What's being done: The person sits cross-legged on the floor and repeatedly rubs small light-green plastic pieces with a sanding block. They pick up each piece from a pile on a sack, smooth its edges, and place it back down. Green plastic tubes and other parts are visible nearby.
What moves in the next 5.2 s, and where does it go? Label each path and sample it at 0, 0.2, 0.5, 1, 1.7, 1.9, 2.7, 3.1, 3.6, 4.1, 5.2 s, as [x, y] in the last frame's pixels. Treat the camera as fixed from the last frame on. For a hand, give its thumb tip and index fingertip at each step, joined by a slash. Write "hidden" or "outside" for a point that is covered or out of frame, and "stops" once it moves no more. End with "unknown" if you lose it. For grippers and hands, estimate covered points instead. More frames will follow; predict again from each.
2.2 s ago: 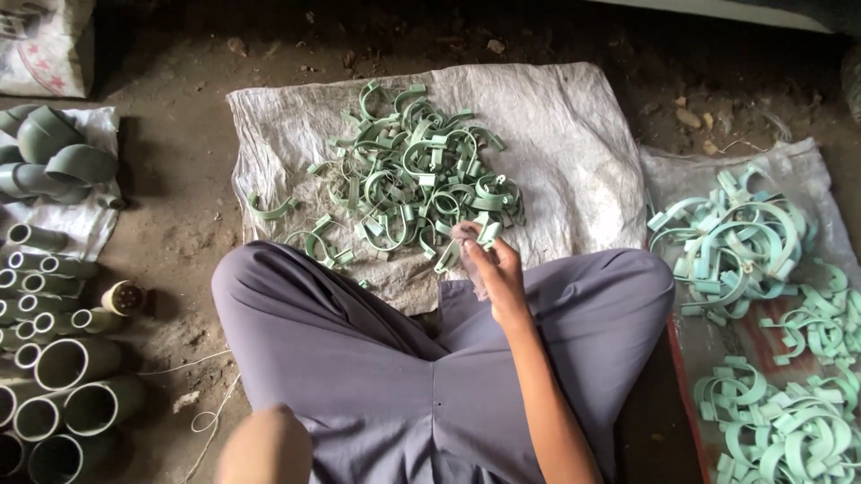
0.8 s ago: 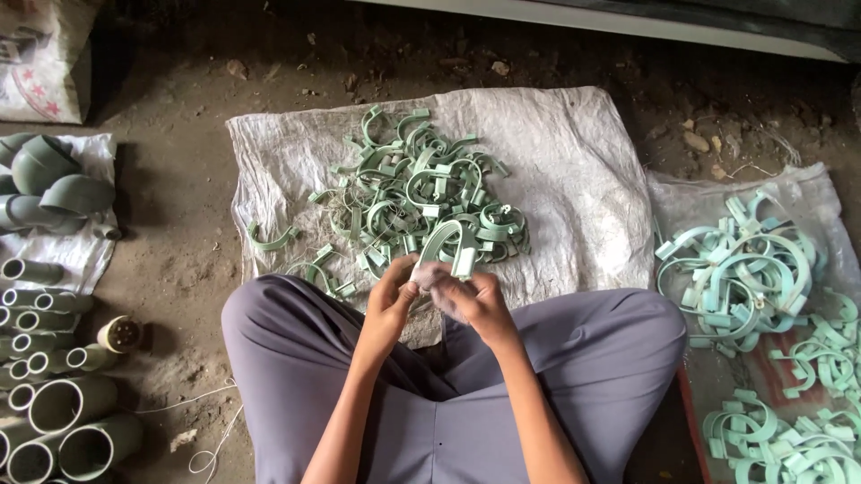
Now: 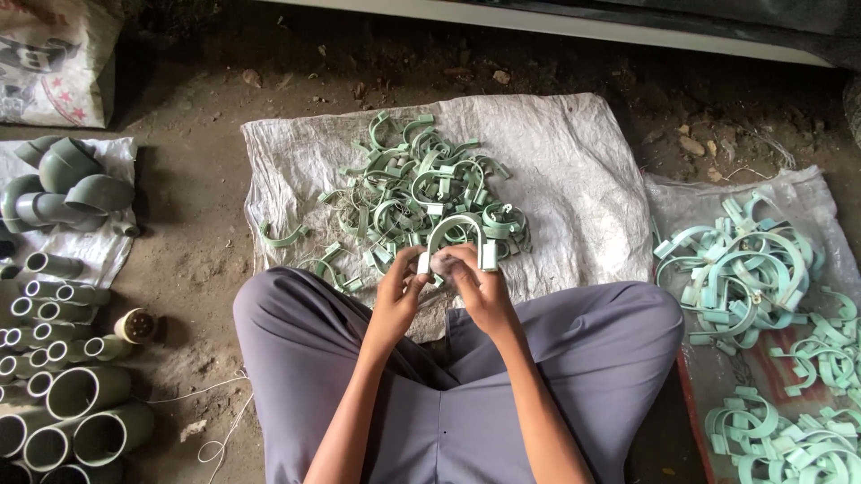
pinkish-grey sanding cloth: [443, 266] [439, 272] [443, 294] [438, 291] [449, 294] [447, 300] [439, 305] [430, 293] [449, 291] stops
light-green plastic pipe clamp: [457, 237] [455, 237] [461, 238] [451, 236] [463, 248] [466, 250] [444, 245] [430, 235] [454, 237] [447, 232] [455, 240]
left hand: [427, 270]/[428, 246] [425, 272]/[426, 248] [430, 275]/[429, 250] [428, 279]/[424, 252] [433, 288]/[437, 266] [438, 288]/[442, 269] [424, 293]/[422, 274] [415, 278]/[407, 259] [435, 276]/[430, 258] [436, 275]/[425, 258] [435, 278]/[433, 261]
right hand: [455, 262]/[439, 259] [434, 271]/[431, 258] [447, 261]/[442, 250] [438, 264]/[436, 250] [454, 267]/[445, 273] [461, 268]/[450, 276] [440, 271]/[437, 265] [423, 268]/[426, 251] [446, 258]/[447, 250] [440, 258]/[437, 243] [445, 264]/[444, 251]

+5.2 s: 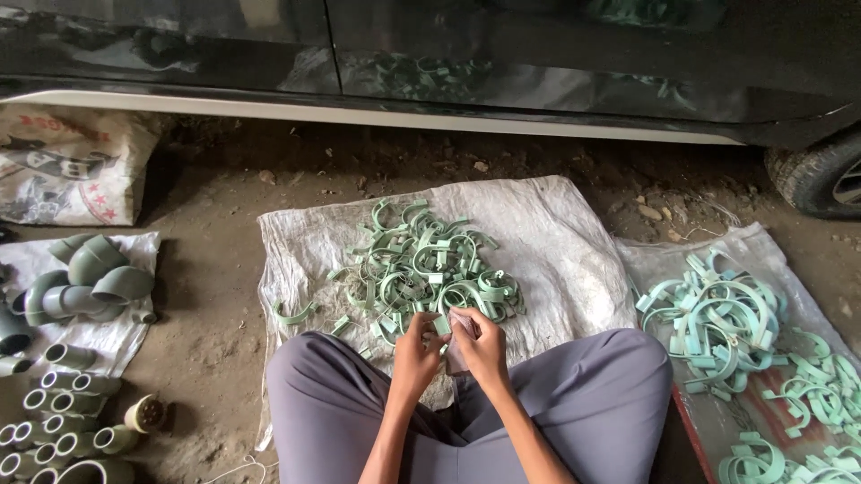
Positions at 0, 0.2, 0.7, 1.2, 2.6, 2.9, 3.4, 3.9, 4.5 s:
pinkish-grey sanding cloth: [457, 346] [465, 348] [457, 350] [444, 354] [461, 363] [464, 364] [462, 366] [460, 345] [511, 317]
light-green plastic pipe clamp: [459, 300] [465, 309] [453, 305] [441, 300] [460, 310] [457, 309] [457, 309] [452, 308] [449, 294]
left hand: [444, 336]/[441, 320] [454, 339]/[449, 326] [438, 337]/[440, 315] [421, 334]/[426, 303] [447, 339]/[446, 316] [445, 334]/[443, 314] [444, 336]/[445, 314] [448, 335]/[447, 312] [430, 321]/[420, 300]
right hand: [453, 322]/[450, 311] [458, 320]/[455, 310] [452, 324]/[451, 312] [434, 333]/[436, 319] [454, 325]/[451, 317] [452, 325]/[449, 318] [454, 328]/[452, 326] [458, 319]/[462, 312] [508, 301]/[509, 289]

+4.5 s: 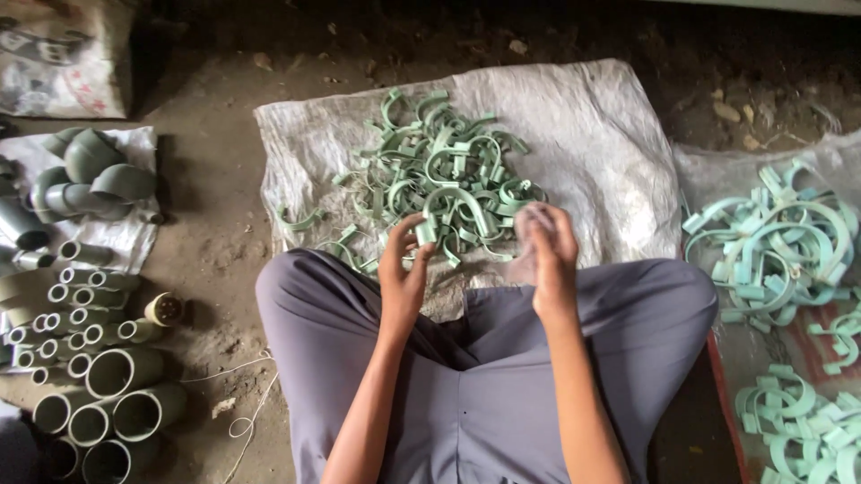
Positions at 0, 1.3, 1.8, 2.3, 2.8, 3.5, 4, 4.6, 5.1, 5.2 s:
pinkish-grey sanding cloth: [529, 239] [549, 221] [493, 246] [490, 247] [489, 244] [481, 248] [470, 247] [473, 253] [483, 271] [481, 266]
light-green plastic pipe clamp: [455, 210] [490, 240] [472, 252] [468, 240] [466, 239] [460, 251] [454, 246] [453, 245] [470, 253] [468, 248]
left hand: [431, 240]/[420, 215] [463, 252]/[461, 231] [469, 261]/[467, 246] [462, 258]/[464, 241] [462, 261]/[468, 241] [463, 261]/[469, 241] [461, 261]/[466, 240] [463, 261]/[464, 244] [465, 273]/[475, 250] [462, 274]/[472, 250]
right hand: [526, 220]/[530, 205] [534, 212]/[535, 203] [497, 242]/[483, 223] [488, 248]/[477, 222] [481, 249]/[473, 233] [478, 247]/[464, 231] [467, 254]/[462, 222] [469, 244]/[460, 221] [483, 235]/[473, 227] [481, 235]/[472, 227]

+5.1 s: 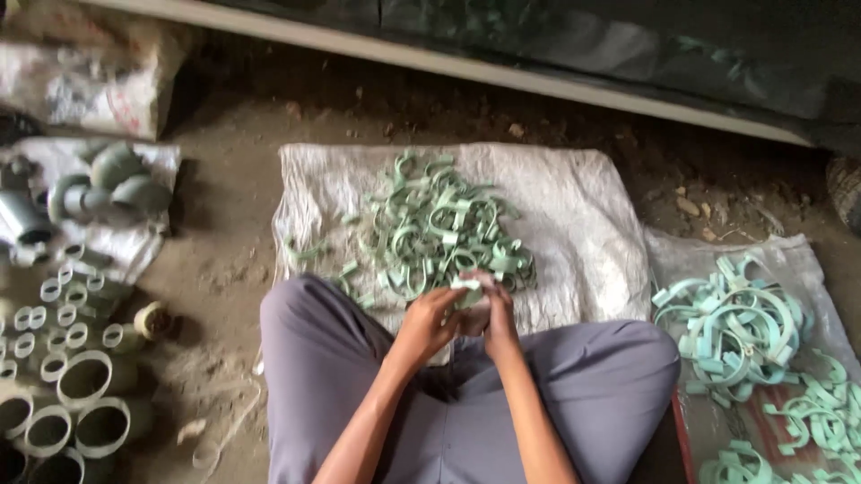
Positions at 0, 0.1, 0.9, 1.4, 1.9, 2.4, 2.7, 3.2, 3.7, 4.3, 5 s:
pinkish-grey sanding cloth: [476, 309] [474, 305] [479, 299] [465, 284] [461, 293] [463, 290] [458, 296] [483, 286] [486, 306] [668, 380] outside
light-green plastic pipe clamp: [467, 290] [466, 286] [468, 285] [448, 279] [446, 287] [446, 287] [441, 293] [452, 274] [459, 285] [712, 345] hidden
left hand: [462, 307]/[473, 287] [459, 308]/[471, 286] [464, 304]/[473, 279] [458, 298]/[463, 275] [457, 307]/[460, 284] [457, 309]/[461, 285] [451, 305]/[456, 285] [449, 289]/[451, 267] [449, 287]/[453, 272] [418, 307]/[437, 279] [448, 328]/[465, 295]
right hand: [480, 276]/[471, 268] [478, 276]/[470, 269] [482, 274]/[475, 263] [475, 278]/[467, 259] [470, 287]/[457, 267] [460, 292]/[446, 272] [453, 298]/[440, 274] [476, 277]/[471, 271] [470, 289]/[471, 280] [731, 370]/[731, 363] outside

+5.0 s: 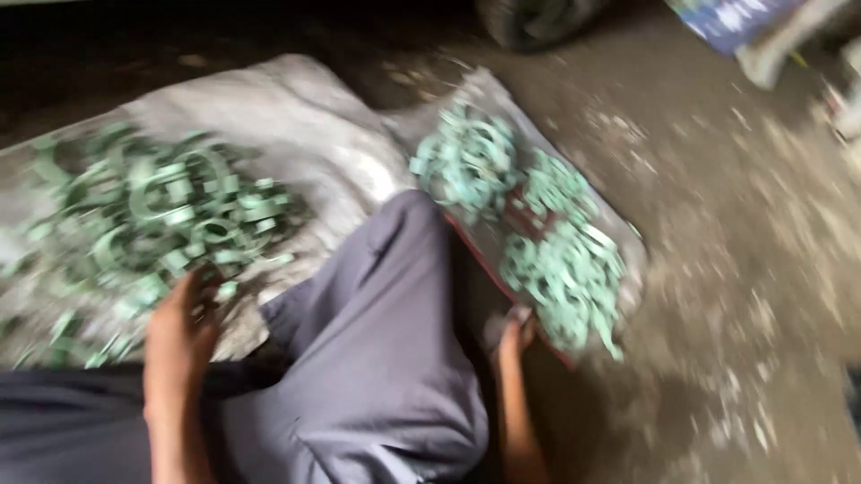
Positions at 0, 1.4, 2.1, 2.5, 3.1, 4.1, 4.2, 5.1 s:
pinkish-grey sanding cloth: [509, 324] [188, 171] [175, 153] [166, 142] [238, 213] [220, 245] [216, 245] [297, 216]
light-green plastic pipe clamp: hidden hidden hidden [104, 138] [191, 224] [186, 252] [183, 262] [187, 255]
left hand: [214, 311]/[210, 267] [249, 291]/[246, 281] [251, 297]/[250, 291] [252, 301]/[254, 289] [217, 289]/[173, 255] [134, 269]/[147, 222] [124, 266]/[162, 225] [156, 264]/[176, 250]
right hand: [522, 310]/[524, 312] [179, 116]/[175, 117] [97, 173]/[67, 166] [176, 145]/[146, 112] [241, 214]/[238, 191] [235, 256]/[221, 217] [234, 251]/[209, 213] [290, 197]/[291, 180]

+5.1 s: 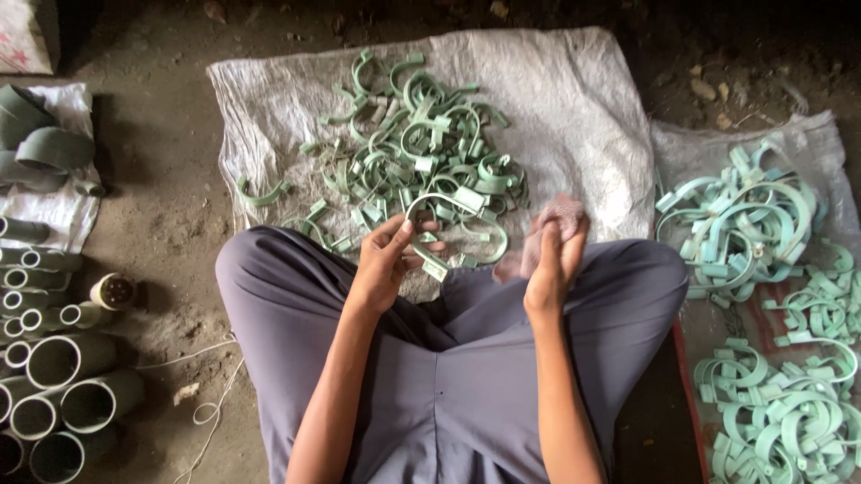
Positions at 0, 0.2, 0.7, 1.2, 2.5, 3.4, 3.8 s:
pinkish-grey sanding cloth: [545, 235] [494, 237] [473, 247] [465, 253] [508, 236] [477, 272] [484, 270]
light-green plastic pipe clamp: [433, 222] [441, 225] [457, 240] [469, 251] [489, 221] [477, 218] [479, 222]
left hand: [411, 221]/[426, 210] [422, 231]/[439, 225] [432, 242]/[445, 236] [445, 244]/[460, 238] [474, 255]/[477, 248] [461, 257]/[463, 252] [460, 264]/[462, 255]
right hand: [551, 216]/[557, 196] [507, 224]/[485, 232] [467, 241]/[468, 232] [462, 250]/[474, 222] [498, 231]/[515, 225] [468, 253]/[460, 244] [468, 249]/[460, 235]

